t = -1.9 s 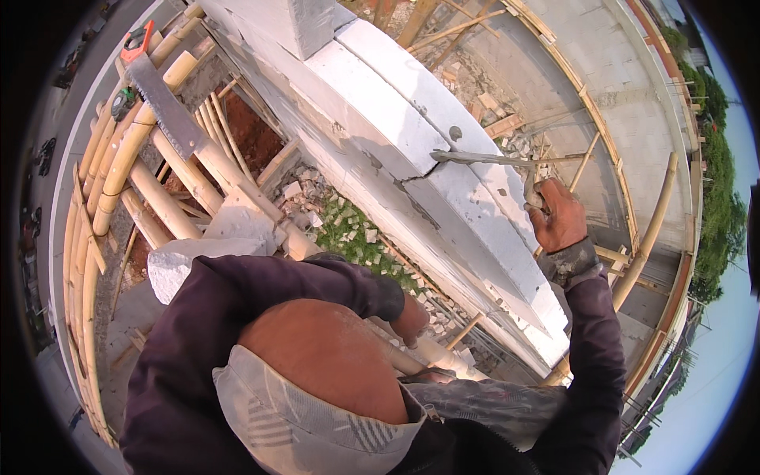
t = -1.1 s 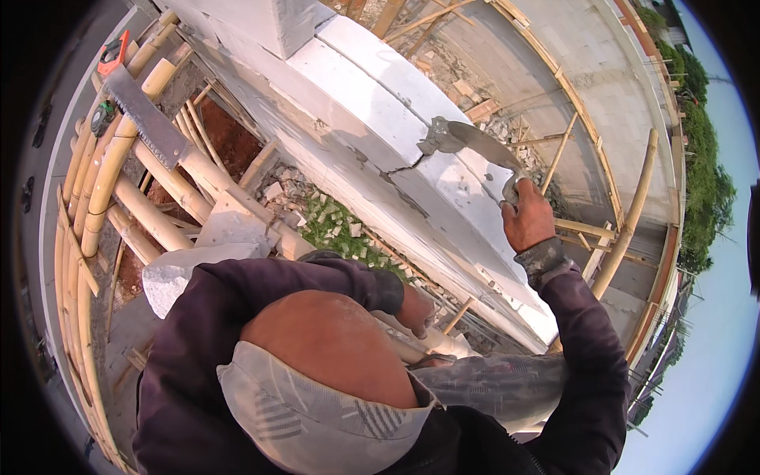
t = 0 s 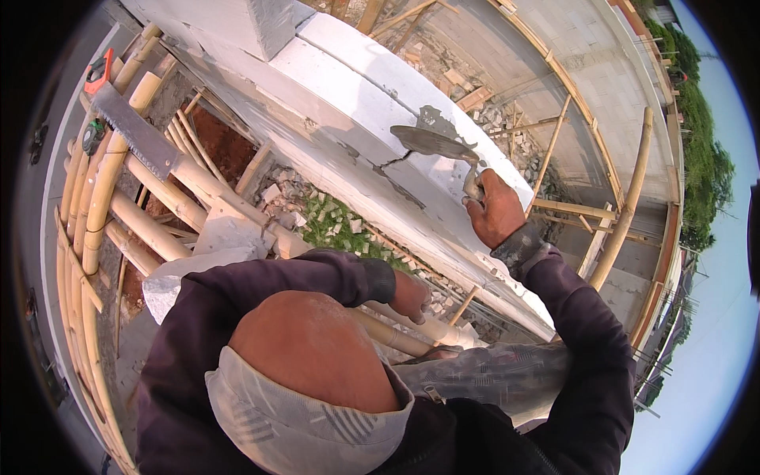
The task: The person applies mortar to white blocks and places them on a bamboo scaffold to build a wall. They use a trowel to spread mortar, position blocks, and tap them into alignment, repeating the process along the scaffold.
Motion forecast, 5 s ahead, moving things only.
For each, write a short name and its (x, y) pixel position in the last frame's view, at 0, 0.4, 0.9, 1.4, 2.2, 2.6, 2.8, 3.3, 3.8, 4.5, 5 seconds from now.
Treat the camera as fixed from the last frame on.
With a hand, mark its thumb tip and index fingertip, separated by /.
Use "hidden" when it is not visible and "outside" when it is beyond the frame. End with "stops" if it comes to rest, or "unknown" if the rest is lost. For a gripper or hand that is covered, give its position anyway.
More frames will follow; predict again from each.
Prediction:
mortar trowel with oval blade: (445, 147) (465, 135) (469, 164) (475, 143) (444, 137) (475, 198) (452, 176) (494, 170) (450, 155) (484, 163) (582, 228)
left hand: (419, 326)/(419, 310) (419, 327)/(420, 309) (418, 329)/(419, 312) (342, 250)/(347, 221) (178, 268)/(166, 251) (181, 262)/(173, 251) (182, 263)/(174, 252) (183, 267)/(176, 252) (182, 264)/(176, 251) (179, 263)/(172, 249) (247, 199)/(244, 190)
right hand: (474, 203)/(486, 184) (484, 192)/(496, 182) (491, 198)/(498, 203) (490, 187)/(502, 181) (460, 177)/(465, 181) (486, 226)/(489, 234) (460, 206)/(461, 217) (486, 187)/(489, 194) (470, 210)/(481, 192) (500, 193)/(503, 198) (589, 270)/(583, 273)

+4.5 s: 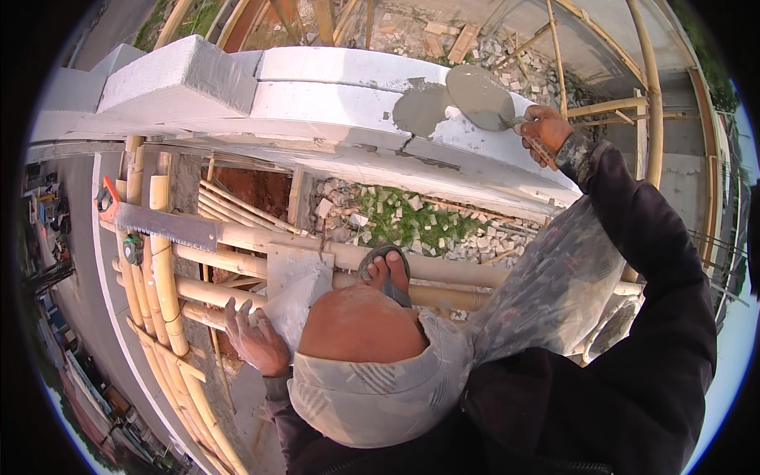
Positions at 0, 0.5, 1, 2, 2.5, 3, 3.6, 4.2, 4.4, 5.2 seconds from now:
mortar trowel with oval blade: (490, 106) (613, 130) (646, 287) (601, 320) (591, 328) (588, 329) (580, 322) (607, 335) (622, 335) (558, 100)
left hand: (258, 313)/(247, 304) (288, 240)/(282, 234) (578, 83)/(538, 55) (615, 318)/(615, 310) (615, 311)/(613, 304) (609, 311)/(609, 301) (605, 302)/(604, 296) (613, 291)/(609, 284) (617, 289)/(607, 278) (596, 294)/(610, 248)
right hand: (518, 128)/(524, 131) (636, 172)/(632, 177) (644, 323)/(637, 318) (595, 341)/(593, 340) (587, 343)/(583, 349) (583, 336)/(572, 341) (565, 341)/(565, 341) (590, 354)/(587, 347) (606, 353)/(603, 346) (606, 136)/(598, 143)

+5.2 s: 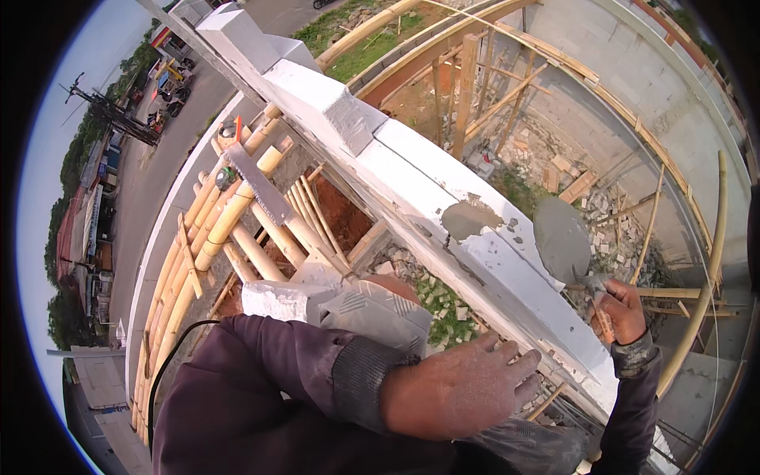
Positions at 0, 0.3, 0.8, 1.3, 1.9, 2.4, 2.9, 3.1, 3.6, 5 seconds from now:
mortar trowel with oval blade: (569, 251) (424, 123) (393, 124) (384, 122) (402, 106) (405, 132) (402, 136) (427, 160) (614, 373) outside
right hand: (598, 294)/(592, 300) (443, 147)/(455, 149) (410, 137)/(417, 139) (396, 125)/(407, 129) (426, 122)/(424, 115) (424, 140)/(432, 139) (416, 144)/(427, 150) (447, 168)/(455, 176) (626, 417)/(628, 417) (456, 451)/(462, 454)

